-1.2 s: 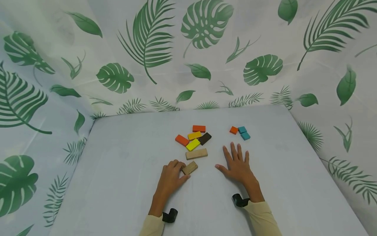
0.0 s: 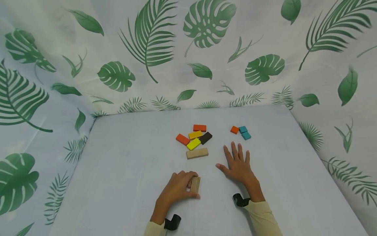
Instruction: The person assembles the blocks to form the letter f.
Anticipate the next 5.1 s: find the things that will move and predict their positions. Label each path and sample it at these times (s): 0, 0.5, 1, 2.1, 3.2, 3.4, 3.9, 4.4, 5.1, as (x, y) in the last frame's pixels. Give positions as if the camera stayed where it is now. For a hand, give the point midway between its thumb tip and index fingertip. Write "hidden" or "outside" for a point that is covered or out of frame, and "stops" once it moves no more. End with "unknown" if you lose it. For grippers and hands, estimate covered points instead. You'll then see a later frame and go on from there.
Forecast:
long wooden block: (197, 153) (197, 153) (197, 153) (197, 153) (195, 155) (198, 154) (197, 155) (197, 158) (196, 163)

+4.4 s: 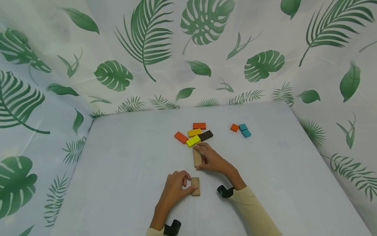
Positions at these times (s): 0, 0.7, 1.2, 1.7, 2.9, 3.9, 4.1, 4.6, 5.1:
long wooden block: (197, 157) (196, 163) (195, 165) stops
right hand: (201, 157) (200, 162) (200, 164) stops

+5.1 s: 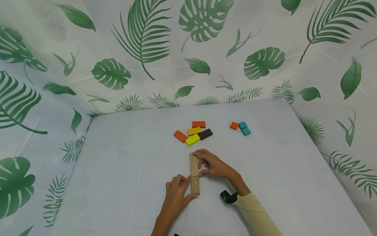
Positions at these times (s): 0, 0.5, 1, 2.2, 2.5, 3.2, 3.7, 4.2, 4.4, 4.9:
bright yellow block: (193, 139) (193, 139) (193, 139) (199, 127) (199, 133) (195, 141) (194, 146) stops
right hand: (201, 164) (201, 164) (202, 160) (207, 129) (202, 134) (201, 142) (200, 145) stops

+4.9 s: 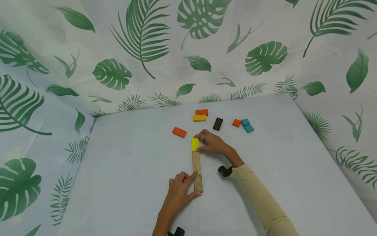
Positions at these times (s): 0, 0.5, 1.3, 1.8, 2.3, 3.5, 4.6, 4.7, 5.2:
orange-red rectangular block: (180, 132) (180, 132) (180, 132) (180, 132) (180, 132) (180, 132) (183, 141) stops
left hand: (206, 182) (205, 182) (205, 182) (205, 183) (204, 182) (198, 173) (193, 141) stops

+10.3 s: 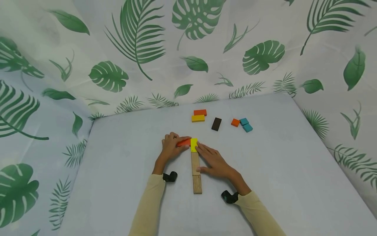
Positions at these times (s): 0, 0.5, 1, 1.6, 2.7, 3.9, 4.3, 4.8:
dark brown block: (216, 124) (216, 124) (216, 124) (215, 128) (205, 141) stops
left hand: (196, 141) (195, 140) (193, 146) (198, 156) (200, 158) stops

